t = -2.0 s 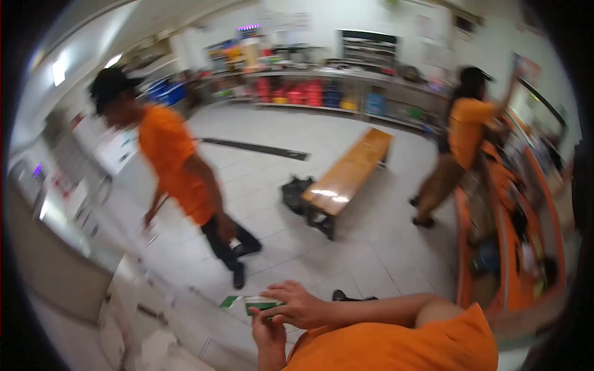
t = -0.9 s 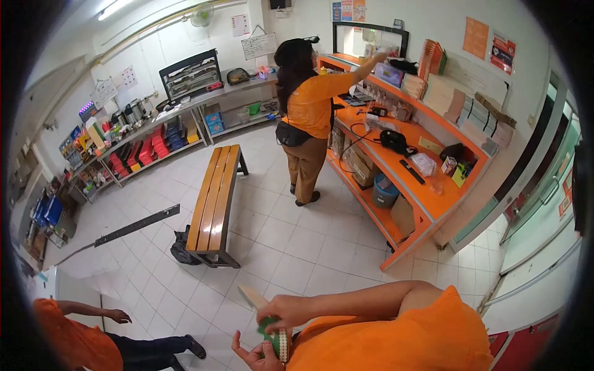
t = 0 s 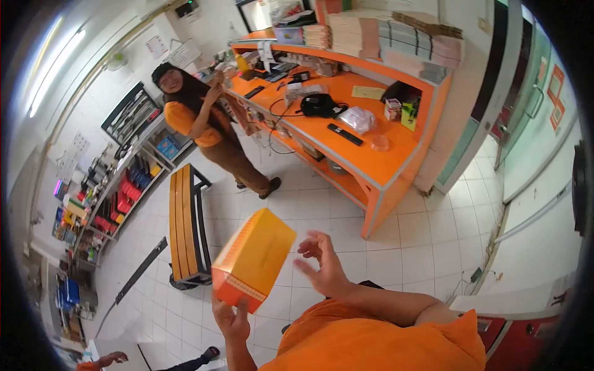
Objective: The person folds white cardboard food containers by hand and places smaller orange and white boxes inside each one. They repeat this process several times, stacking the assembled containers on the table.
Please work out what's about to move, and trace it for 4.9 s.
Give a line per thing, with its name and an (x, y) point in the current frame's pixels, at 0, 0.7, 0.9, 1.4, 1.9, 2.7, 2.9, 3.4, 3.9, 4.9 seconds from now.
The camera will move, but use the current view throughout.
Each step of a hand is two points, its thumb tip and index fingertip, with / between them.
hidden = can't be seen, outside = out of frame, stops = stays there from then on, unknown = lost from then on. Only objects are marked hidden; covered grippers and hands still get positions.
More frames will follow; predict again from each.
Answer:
orange, green and white cardboard food box: (253, 260) (208, 312) (204, 315) (232, 318) (234, 341) outside outside outside outside outside
left hand: (242, 292)/(240, 288) (214, 310)/(211, 300) (199, 319)/(202, 310) (256, 328)/(256, 320) (248, 342)/(229, 328) outside outside unknown
right hand: (296, 259)/(301, 245) (230, 321)/(233, 314) (236, 334)/(237, 325) (250, 316)/(240, 302) (258, 334)/(259, 329) outside outside outside outside outside

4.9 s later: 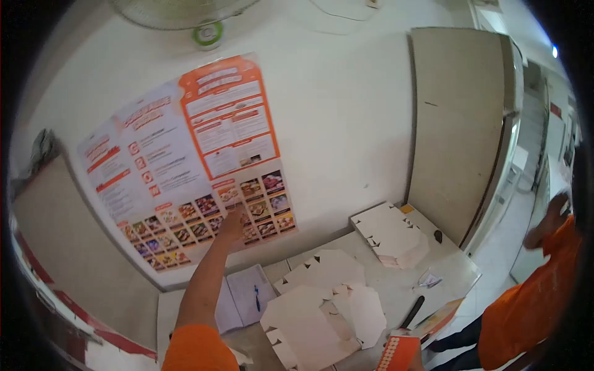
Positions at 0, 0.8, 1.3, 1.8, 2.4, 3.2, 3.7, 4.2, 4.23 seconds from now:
orange, green and white cardboard food box: (410, 347) (288, 370) (222, 354) stops
orange, green and white cardboard food box: (320, 325) (320, 325) (320, 325) (320, 325) (320, 325) (317, 327) (311, 320) outside outside
left hand: (245, 223)/(240, 209) outside/(184, 369) outside/(203, 367) outside/(206, 369) outside/(203, 368) outside/(222, 369) outside outside outside
right hand: (381, 348)/(383, 342) (275, 370)/(277, 365) (234, 360)/(240, 350) (247, 360)/(250, 352) (244, 361)/(248, 358) (286, 354)/(295, 348) (298, 349)/(303, 351) outside outside

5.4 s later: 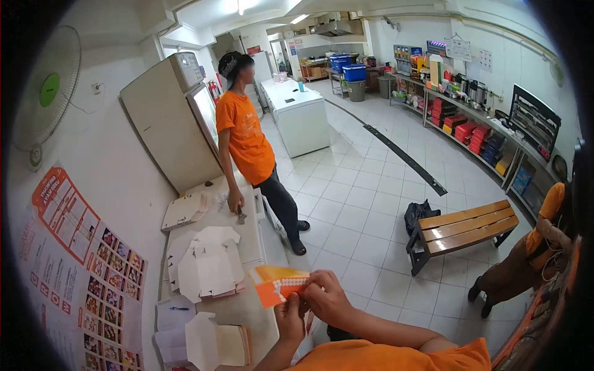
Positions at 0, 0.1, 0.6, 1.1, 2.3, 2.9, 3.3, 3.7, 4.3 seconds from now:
orange, green and white cardboard food box: (281, 285) (289, 284) (300, 335) (298, 304) (286, 304) (307, 335) (307, 314) (278, 316) (217, 307)
left hand: (294, 292)/(297, 286) (304, 303)/(306, 296) (310, 338)/(307, 333) (318, 339)/(315, 337) (279, 313)/(279, 306) (301, 332)/(292, 315) (280, 324)/(260, 309) (264, 342)/(261, 330) (234, 362)/(219, 363)
right hand: (304, 296)/(304, 285) (306, 303)/(309, 283) (325, 331)/(325, 322) (342, 273)/(348, 260) (311, 328)/(304, 308) (312, 329)/(312, 322) (319, 311)/(319, 309) (310, 312)/(306, 296) (226, 315)/(222, 302)

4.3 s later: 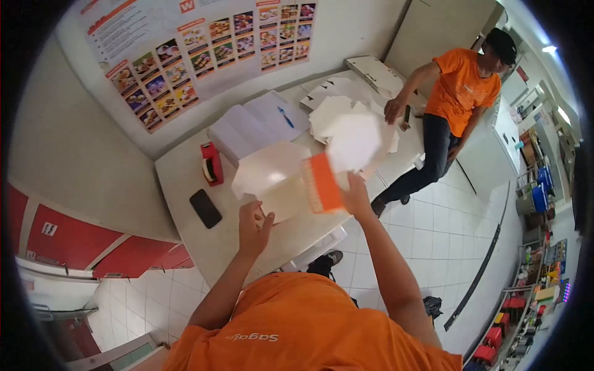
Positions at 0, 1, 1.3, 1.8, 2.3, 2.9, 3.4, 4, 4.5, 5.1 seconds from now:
orange, green and white cardboard food box: (336, 172) (278, 181) stops
orange, green and white cardboard food box: (355, 133) (355, 133) (355, 133) (355, 133) (363, 128) (359, 136) (371, 137) (441, 156) (474, 234) (445, 260)
left hand: (276, 217)/(265, 201) (265, 219)/(269, 207) (269, 218)/(269, 205) (268, 217)/(256, 200) (338, 186)/(330, 161) (351, 172)/(361, 156) (367, 120)/(364, 111) (453, 169)/(452, 157) (483, 239)/(482, 241) (448, 248)/(451, 250)
right hand: (330, 185)/(340, 172) (308, 178)/(309, 170) (307, 179)/(308, 173) (346, 162)/(353, 153) (382, 136)/(378, 133) (397, 225)/(400, 217) (426, 282)/(427, 280) (466, 240)/(474, 241) (482, 252)/(486, 258) (469, 270)/(475, 271)

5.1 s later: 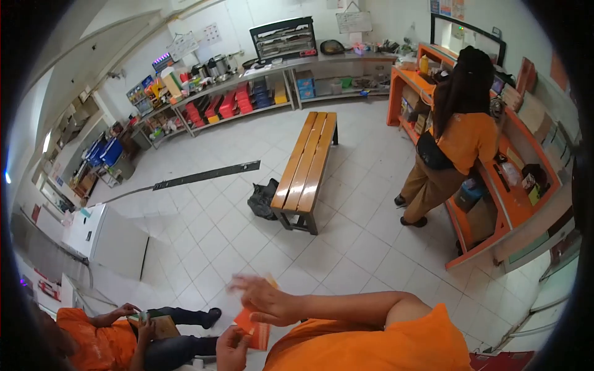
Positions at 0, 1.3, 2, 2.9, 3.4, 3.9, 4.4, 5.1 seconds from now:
orange, green and white cardboard food box: (256, 320) (271, 299) (255, 304) (281, 315) (274, 320) (305, 356) outside outside
left hand: (249, 335)/(244, 325) (297, 327)/(297, 326) (253, 300)/(255, 293) (269, 319)/(260, 309) (271, 309)/(244, 304) outside outside outside
right hand: (252, 322)/(241, 306) (292, 254)/(295, 243) (281, 309)/(270, 296) (285, 298)/(281, 294) (272, 311)/(271, 309) (282, 344)/(260, 345) outside outside

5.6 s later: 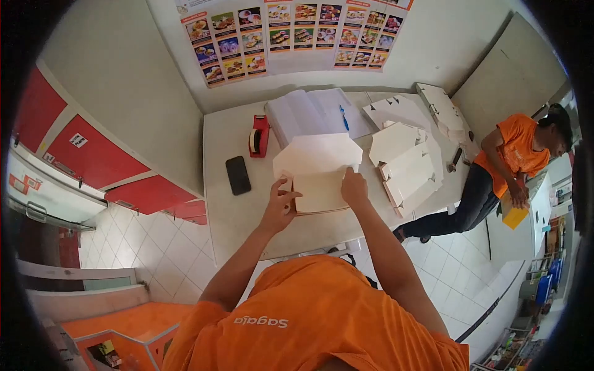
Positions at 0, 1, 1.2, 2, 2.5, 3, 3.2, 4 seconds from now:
orange, green and white cardboard food box: (317, 176) (303, 179) stops
orange, green and white cardboard food box: (407, 167) (406, 168) (414, 159) (418, 178) (427, 185) (425, 187) (426, 182) (426, 180)
left hand: (295, 205)/(300, 192) (304, 209)/(294, 194) (328, 210)/(318, 197) (403, 187)/(404, 184) (411, 230)/(424, 204) (410, 199)/(410, 190) (413, 178)/(410, 177) (410, 197)/(412, 192)
right hand: (346, 179)/(349, 173) (395, 194)/(401, 186) (416, 183)/(416, 184) (403, 328)/(404, 327) (407, 342)/(408, 341) (408, 332)/(408, 332) (418, 323)/(418, 323) (411, 319)/(411, 318)

